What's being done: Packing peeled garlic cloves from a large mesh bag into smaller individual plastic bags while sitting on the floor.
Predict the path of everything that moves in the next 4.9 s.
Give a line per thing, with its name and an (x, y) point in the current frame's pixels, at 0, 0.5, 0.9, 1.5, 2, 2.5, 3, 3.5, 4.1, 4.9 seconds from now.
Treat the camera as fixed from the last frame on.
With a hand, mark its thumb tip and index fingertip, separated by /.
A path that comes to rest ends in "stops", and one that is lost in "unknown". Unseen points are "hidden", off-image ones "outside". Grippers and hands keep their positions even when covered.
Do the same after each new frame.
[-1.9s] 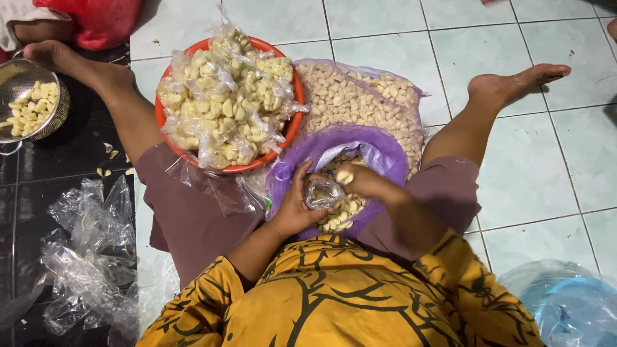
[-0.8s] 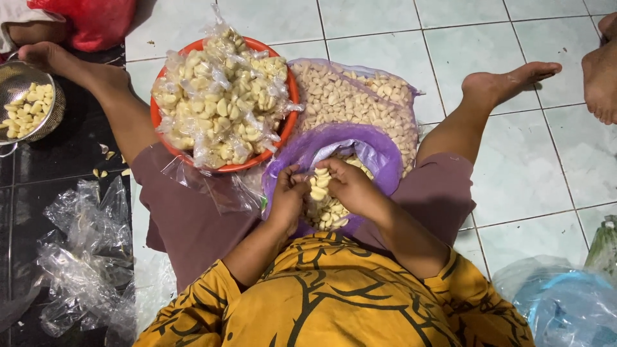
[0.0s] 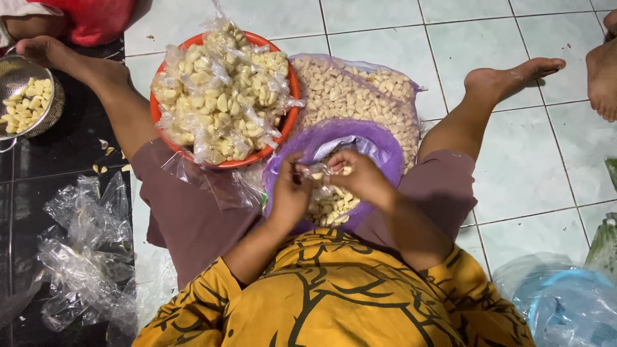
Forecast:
small clear plastic bag: (319, 182) (307, 186) (314, 188) (313, 192) (318, 184) (320, 180) (324, 184) (325, 177) (331, 165) (340, 181)
left hand: (310, 184)/(302, 155) (295, 171)/(283, 149) (304, 179)/(296, 158) (304, 183)/(288, 154) (308, 184)/(297, 151) (333, 217)/(313, 151) (336, 187)/(333, 193) (335, 190)/(335, 191) (317, 142)/(319, 140) (324, 177)/(331, 171)
right hand: (331, 179)/(333, 164) (335, 209)/(329, 191) (342, 185)/(337, 170) (324, 182)/(314, 171) (334, 168)/(333, 158) (326, 175)/(325, 162) (343, 183)/(322, 171) (350, 187)/(333, 168) (354, 198)/(341, 206) (342, 176)/(349, 163)

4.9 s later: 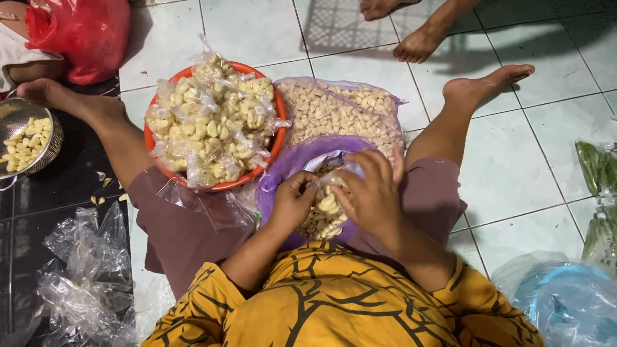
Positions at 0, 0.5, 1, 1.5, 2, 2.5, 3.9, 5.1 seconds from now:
small clear plastic bag: (330, 193) (330, 183) (331, 190) (324, 190) (310, 168) hidden hidden hidden
small clear plastic bag: hidden hidden hidden hidden hidden hidden (269, 214) (295, 216)
left hand: (314, 190)/(321, 184) (315, 191)/(320, 185) (321, 201)/(325, 202) (313, 198)/(316, 189) (310, 173)/(311, 169) (255, 133)/(270, 112) (269, 218)/(277, 204) (296, 204)/(277, 209)
right hand: (331, 187)/(336, 175) (322, 197)/(326, 192) (331, 195)/(332, 191) (315, 203)/(320, 203) (320, 178)/(323, 168) (329, 191)/(329, 177) (301, 220)/(301, 183) (306, 220)/(316, 203)

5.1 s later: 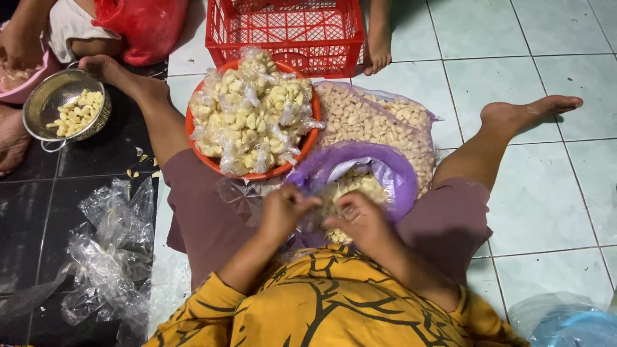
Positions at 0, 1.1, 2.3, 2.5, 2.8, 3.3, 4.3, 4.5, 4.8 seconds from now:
small clear plastic bag: (318, 214) (338, 219) (338, 207) (345, 207) (336, 211) (326, 215) (342, 213) (331, 202) (340, 201)
handful of peeled garlic cloves: hidden hidden hidden hidden hidden hidden hidden (360, 193) (373, 176)
left hand: (319, 202)/(300, 205) (329, 206)/(330, 209) (335, 205)/(338, 205) (350, 227)/(347, 207) (316, 204)/(319, 198) (329, 219)/(330, 174) (347, 221)/(338, 176) (338, 215)/(325, 167) (343, 216)/(335, 170)
right hand: (329, 219)/(341, 204) (343, 216)/(342, 214) (347, 211)/(339, 205) (351, 217)/(352, 215) (342, 226)/(357, 221) (344, 211)/(332, 204) (352, 214)/(343, 193) (360, 213)/(352, 194) (363, 197)/(358, 182)

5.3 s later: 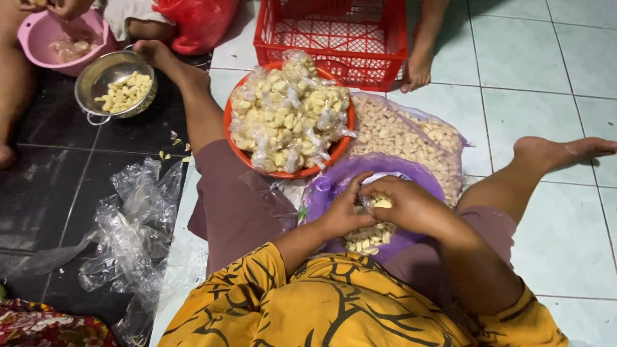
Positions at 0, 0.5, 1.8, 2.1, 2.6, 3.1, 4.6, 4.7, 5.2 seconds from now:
small clear plastic bag: (367, 209) (367, 206) (364, 204) (358, 206) (356, 205) (354, 205) (357, 212) (360, 213) (354, 200)
left hand: (376, 221)/(371, 171) (377, 221)/(369, 171) (362, 229)/(365, 211) (365, 234)/(367, 203) (358, 224)/(360, 182) (358, 220)/(357, 182) (352, 206)/(353, 197) (353, 210)/(352, 206) (346, 191)/(342, 187)
right hand: (378, 217)/(366, 200) (379, 216)/(363, 207) (393, 196)/(388, 188) (349, 247)/(379, 216) (369, 241)/(367, 225) (363, 220)/(354, 194) (368, 204)/(372, 201) (368, 205)/(373, 202) (372, 201)/(373, 194)

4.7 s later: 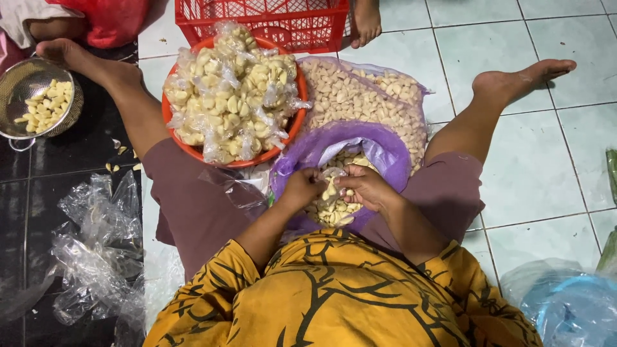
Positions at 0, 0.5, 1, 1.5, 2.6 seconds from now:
small clear plastic bag: (330, 189) (319, 178) (320, 180) (324, 186) (333, 176)
left hand: (323, 187)/(321, 184) (309, 171)/(305, 167) (313, 175)/(317, 172) (312, 172)/(316, 170) (330, 185)/(321, 167)
right hand: (335, 180)/(340, 175) (340, 175)/(341, 167) (320, 227)/(327, 200) (334, 176)/(333, 169) (335, 177)/(345, 167)

